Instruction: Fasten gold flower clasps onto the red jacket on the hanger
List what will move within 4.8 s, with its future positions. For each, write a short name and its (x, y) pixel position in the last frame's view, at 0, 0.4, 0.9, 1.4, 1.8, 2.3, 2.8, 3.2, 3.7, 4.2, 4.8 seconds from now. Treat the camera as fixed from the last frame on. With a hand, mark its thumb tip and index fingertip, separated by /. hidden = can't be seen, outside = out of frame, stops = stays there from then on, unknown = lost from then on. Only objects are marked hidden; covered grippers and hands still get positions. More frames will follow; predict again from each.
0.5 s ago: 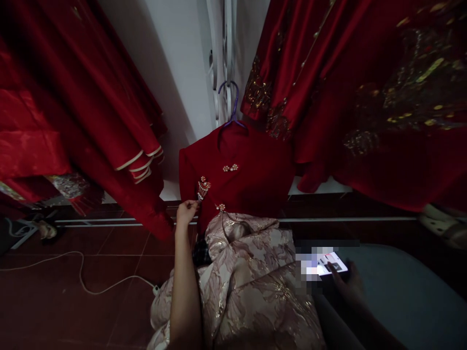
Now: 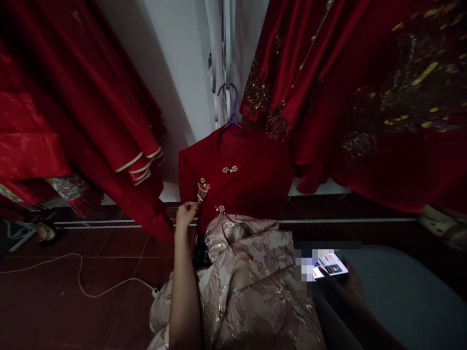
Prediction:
left hand: (198, 204)/(197, 205) (204, 203)/(205, 204) (218, 214)/(217, 210) (217, 213)/(218, 211) (219, 212)/(219, 210) (220, 213)/(218, 211) (221, 212)/(218, 212) (211, 190)/(213, 191) (208, 186)/(209, 182) (225, 177)/(222, 181) (234, 172)/(233, 169)

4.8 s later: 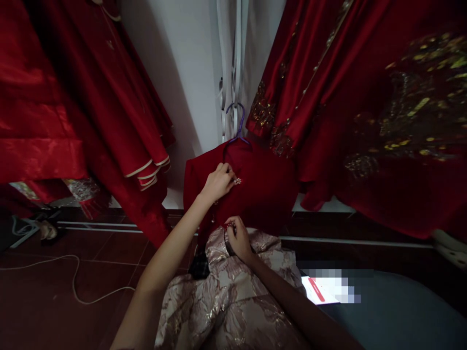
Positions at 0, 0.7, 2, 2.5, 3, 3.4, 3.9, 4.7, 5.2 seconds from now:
red jacket with gold flower clasps: (244, 190) (239, 190) hidden (193, 218) stops
pink and gold brocade dress: (237, 294) (237, 294) (241, 269) (242, 268) (241, 272) (243, 271) (244, 269) (243, 266) (242, 266)
right hand: (232, 229)/(227, 224) (243, 187)/(244, 181) (290, 164)/(293, 166) (289, 164)/(288, 162) (294, 188)/(292, 188) (306, 170)/(304, 169) (314, 161)/(311, 160) (286, 153)/(284, 153) (287, 153)/(286, 152)

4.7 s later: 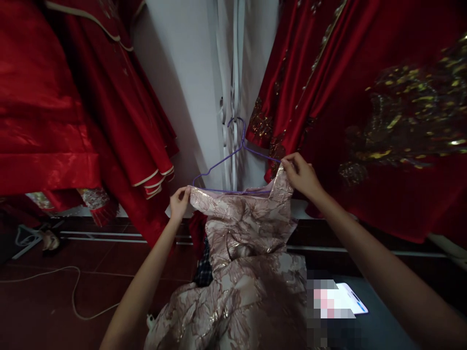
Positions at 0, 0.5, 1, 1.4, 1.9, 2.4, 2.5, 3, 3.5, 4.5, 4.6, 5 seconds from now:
red jacket with gold flower clasps: (198, 230) (198, 230) (198, 230) (198, 230) (198, 221) (191, 204) (206, 195) (204, 197) (206, 192) (227, 191) (229, 191) (235, 182)
pink and gold brocade dress: (247, 272) (246, 273) (246, 273) (245, 273) (247, 268) (247, 269) (247, 273) (245, 293) stops
left hand: (190, 189)/(191, 189) (188, 191)/(189, 191) (187, 190)/(188, 190) (204, 172)/(206, 173) (197, 210)/(197, 210) (214, 151)/(213, 153) (235, 149)/(235, 150) (220, 161)/(220, 167) (217, 163)/(215, 168) (225, 175)/(222, 173) (227, 177)/(223, 173) (222, 183)/(218, 178)
right hand: (283, 162)/(282, 163) (284, 162)/(283, 162) (285, 162)/(283, 162) (282, 164)/(282, 165) (280, 165)/(280, 166) (278, 170)/(278, 169) (277, 172)/(277, 172) (245, 179)/(244, 183) (240, 173)/(240, 164) (280, 188)/(274, 181) (265, 189)/(261, 185) (256, 190)/(256, 181)

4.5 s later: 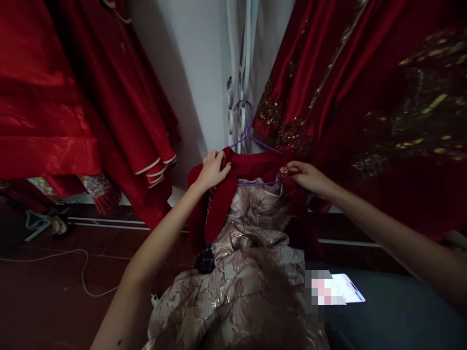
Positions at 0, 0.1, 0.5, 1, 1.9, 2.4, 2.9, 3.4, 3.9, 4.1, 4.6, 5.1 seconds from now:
red jacket with gold flower clasps: (233, 180) (236, 180) (243, 170) (245, 185) stops
left hand: (230, 165)/(227, 162) (232, 167)/(228, 162) (226, 172)/(223, 168) (241, 182)/(243, 174) (241, 188)/(238, 186) (247, 190)/(248, 186) (249, 187)/(249, 186) (247, 196)/(248, 196) (269, 236)/(268, 205) (271, 218)/(272, 215) (249, 199)/(253, 200) (244, 208)/(243, 204)
right hand: (288, 179)/(282, 172) (271, 180)/(268, 176) (262, 180)/(262, 171) (249, 181)/(252, 178) (247, 187)/(247, 181) (251, 184)/(247, 178) (251, 185)/(248, 173) (254, 206)/(256, 196) (275, 191)/(268, 190) (272, 193)/(264, 191) (264, 204)/(263, 192) (263, 205)/(270, 184)

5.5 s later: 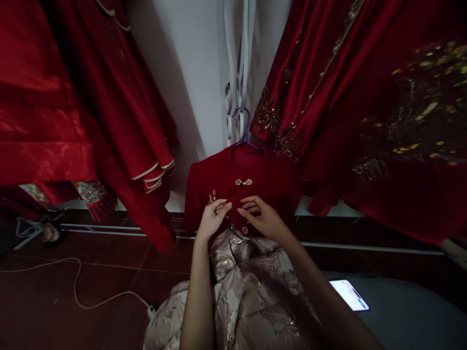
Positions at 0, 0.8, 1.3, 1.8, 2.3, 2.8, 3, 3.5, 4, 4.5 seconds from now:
left hand: (231, 206)/(232, 204) (221, 204)/(213, 196) (219, 201)/(216, 195) (217, 203)/(216, 197) (210, 219)/(218, 215) (221, 227)/(220, 222) (221, 218)/(218, 215) (231, 231)/(226, 221) (232, 228)/(231, 223) (229, 225)/(231, 224)
right hand: (241, 211)/(243, 204) (232, 210)/(234, 205) (223, 198)/(224, 196) (226, 198)/(223, 196) (246, 216)/(243, 216) (237, 231)/(239, 226) (237, 231)/(239, 226) (241, 226)/(240, 220) (235, 223)/(232, 220) (234, 222)/(232, 219)

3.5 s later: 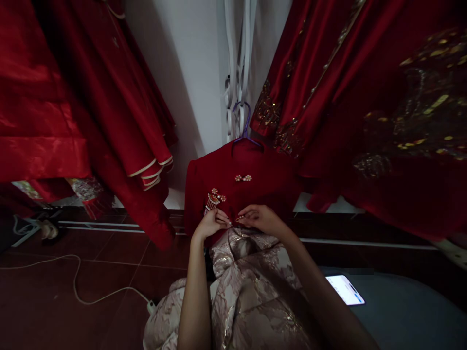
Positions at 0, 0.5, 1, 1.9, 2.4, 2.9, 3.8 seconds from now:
left hand: (231, 228)/(226, 219) (231, 226)/(230, 220) (228, 222)/(231, 221) (230, 225)/(229, 222) (234, 223)/(230, 222) (218, 198)/(222, 195) (244, 185)/(243, 179)
right hand: (240, 223)/(239, 218) (234, 221)/(232, 218) (234, 219)/(232, 217) (242, 218)/(241, 214) (233, 225)/(235, 221) (253, 236)/(249, 230) (255, 241)/(250, 236)

